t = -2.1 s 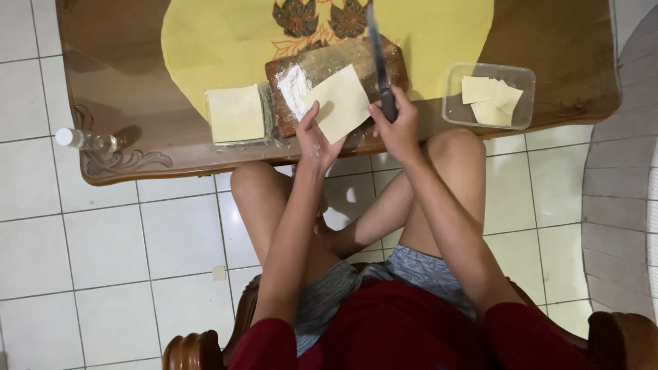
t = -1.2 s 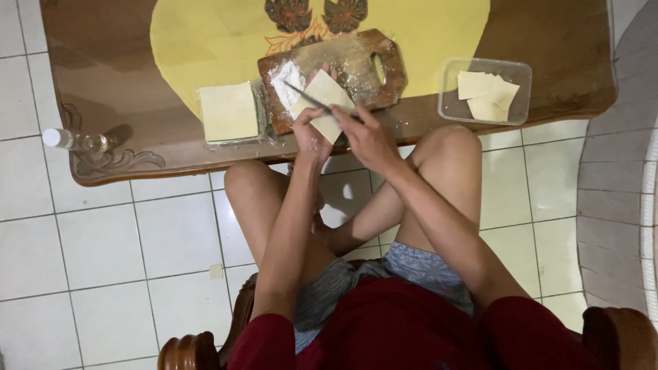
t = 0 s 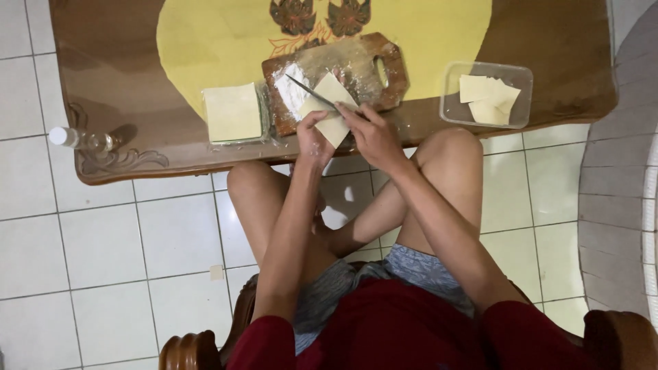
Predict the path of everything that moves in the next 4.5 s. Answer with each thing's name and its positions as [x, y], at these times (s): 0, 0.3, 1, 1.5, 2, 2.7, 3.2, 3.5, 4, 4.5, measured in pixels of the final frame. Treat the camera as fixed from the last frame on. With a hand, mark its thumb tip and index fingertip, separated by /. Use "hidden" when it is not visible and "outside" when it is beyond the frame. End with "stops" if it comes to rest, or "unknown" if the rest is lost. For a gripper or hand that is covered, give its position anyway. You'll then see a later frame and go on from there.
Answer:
black-handled kitchen knife: [325, 101] [328, 100] [329, 101] [337, 96] [350, 87] [339, 83] [325, 104] [365, 80] [338, 98] [355, 84]
left hand: [330, 113]/[336, 100] [333, 110]/[340, 99] [327, 106]/[333, 97] [333, 107]/[337, 97] [329, 99]/[335, 90] [332, 106]/[337, 95] [328, 89]/[334, 76] [329, 101]/[329, 75] [285, 91]/[304, 65] [331, 101]/[337, 92]
right hand: [353, 113]/[338, 99] [357, 111]/[344, 94] [352, 116]/[339, 104] [357, 110]/[344, 98] [359, 109]/[348, 98] [356, 109]/[346, 97] [355, 113]/[345, 100] [371, 101]/[368, 86] [341, 140]/[357, 122] [345, 125]/[362, 114]

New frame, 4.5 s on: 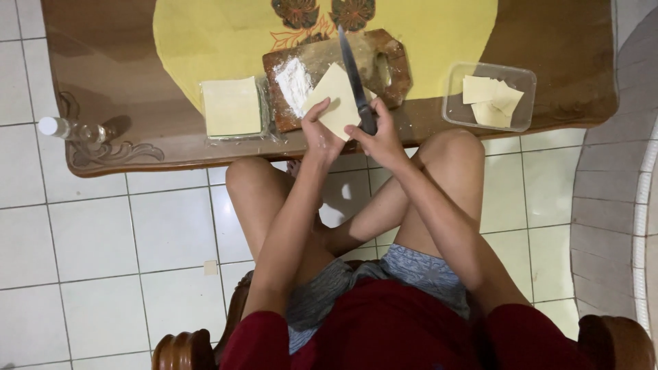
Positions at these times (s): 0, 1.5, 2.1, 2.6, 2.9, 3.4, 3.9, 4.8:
black-handled kitchen knife: [357, 82] [342, 96] [342, 93] [338, 83] [342, 83] [346, 79] [349, 88] [351, 86]
right hand: [346, 124]/[363, 113] [350, 110]/[356, 114] stops

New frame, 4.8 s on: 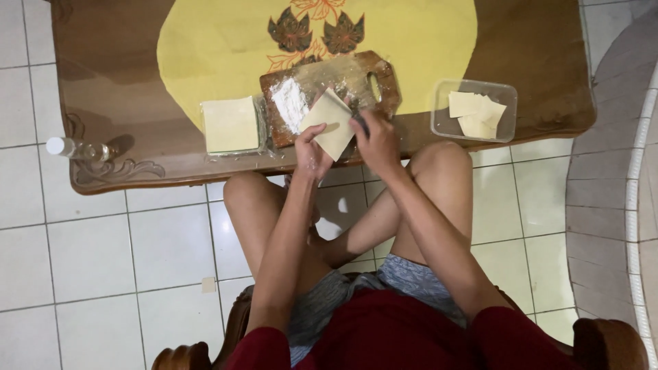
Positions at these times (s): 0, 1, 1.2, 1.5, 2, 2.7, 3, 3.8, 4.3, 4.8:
black-handled kitchen knife: [344, 105] [340, 104] [316, 121] [331, 106] [325, 117] [330, 99] [330, 98] [328, 109] [341, 110] [336, 103]
left hand: [328, 121]/[334, 109] [289, 109]/[322, 97] [309, 110]/[325, 101] [320, 122]/[319, 102] [321, 125]/[324, 108] [322, 121]/[326, 105] [321, 120]/[326, 105] [316, 116]/[323, 105] [315, 117]/[323, 107] [321, 120]/[325, 107]
right hand: [346, 123]/[352, 127] [338, 145]/[351, 110] [344, 136]/[335, 123] [347, 131]/[332, 116] [342, 133]/[328, 121] [348, 124]/[332, 109] [346, 122]/[332, 108] [342, 128]/[330, 112] [349, 124]/[337, 107] [345, 126]/[333, 110]

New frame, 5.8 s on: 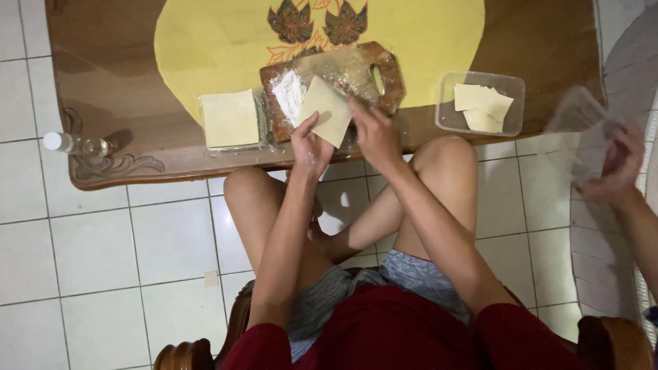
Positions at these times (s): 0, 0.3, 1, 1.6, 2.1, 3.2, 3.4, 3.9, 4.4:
black-handled kitchen knife: [343, 95] [343, 100] [362, 90] [407, 61] [328, 115] [342, 107] [353, 99] [387, 68] [382, 66]
square pale yellow dough wrapper: [326, 111] [326, 112] [323, 113] [351, 113] [317, 103] [320, 106] [318, 108] [340, 103] [334, 117]
left hand: [317, 111]/[323, 100] [317, 112]/[325, 102] [312, 108]/[318, 95] [328, 114]/[340, 97] [291, 91]/[324, 88] [292, 97]/[326, 93] [285, 89]/[321, 82] [321, 104]/[325, 95] [324, 104]/[334, 108]
right hand: [348, 120]/[337, 105] [347, 121]/[335, 105] [359, 112]/[350, 94] [373, 101]/[395, 75] [347, 130]/[333, 115] [352, 121]/[340, 106] [353, 118]/[344, 105] [364, 111]/[381, 88] [380, 100]/[384, 87]

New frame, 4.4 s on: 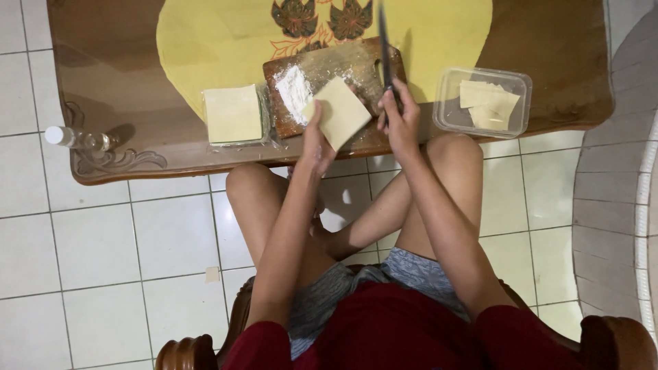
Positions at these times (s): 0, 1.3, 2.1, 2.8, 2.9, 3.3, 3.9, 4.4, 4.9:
black-handled kitchen knife: [387, 62] [351, 88] [355, 86] [361, 87] [357, 89] [335, 98] [341, 93] [344, 96] [380, 94]
square pale yellow dough wrapper: [337, 113] [324, 101] [332, 104] [340, 119] [331, 111] [312, 99] [316, 100] [317, 103] [286, 103]
left hand: [327, 99]/[336, 104] [293, 84]/[328, 77] [319, 98]/[334, 93] [336, 106]/[341, 109] [327, 98]/[338, 103] [294, 92]/[318, 88] [287, 82]/[319, 72] [291, 83]/[324, 80] [272, 84]/[282, 80]
right hand: [383, 96]/[388, 83] [357, 112]/[345, 99] [350, 115]/[365, 77] [362, 114]/[365, 107] [362, 110]/[362, 103] [353, 120]/[343, 102] [350, 123]/[338, 105] [359, 116]/[349, 97] [385, 114]/[382, 92]

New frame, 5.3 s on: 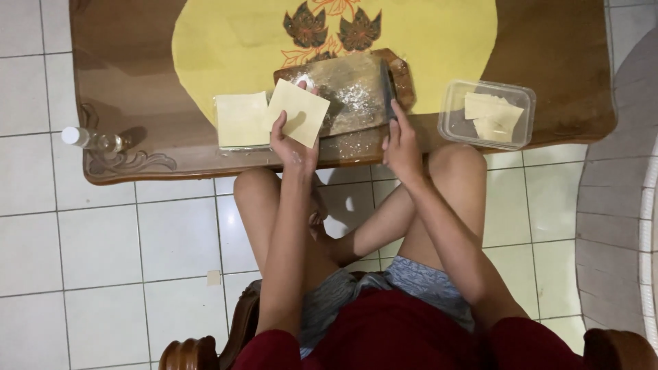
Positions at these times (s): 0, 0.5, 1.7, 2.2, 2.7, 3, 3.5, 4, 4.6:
black-handled kitchen knife: [390, 101] [381, 105] [368, 121] [335, 124] [328, 111] [327, 107] [328, 100] [350, 101] [336, 111]
square pale yellow dough wrapper: [296, 113] [299, 113] [282, 122] [278, 119] [286, 119] [267, 117] [268, 125] [273, 126] [274, 124]
left hand: [282, 96]/[288, 92] [287, 95]/[291, 92] [268, 102]/[276, 96] [266, 104]/[273, 98] [270, 103]/[277, 95] [246, 107]/[261, 85] [249, 122]/[262, 96] [252, 124]/[264, 97] [255, 123]/[263, 97]
right hand: [388, 125]/[386, 103] [389, 132]/[385, 110] [374, 150]/[367, 127] [343, 159]/[339, 128] [335, 141]/[331, 118] [332, 134]/[328, 116] [334, 128]/[327, 109] [354, 132]/[345, 112] [347, 137]/[337, 118]

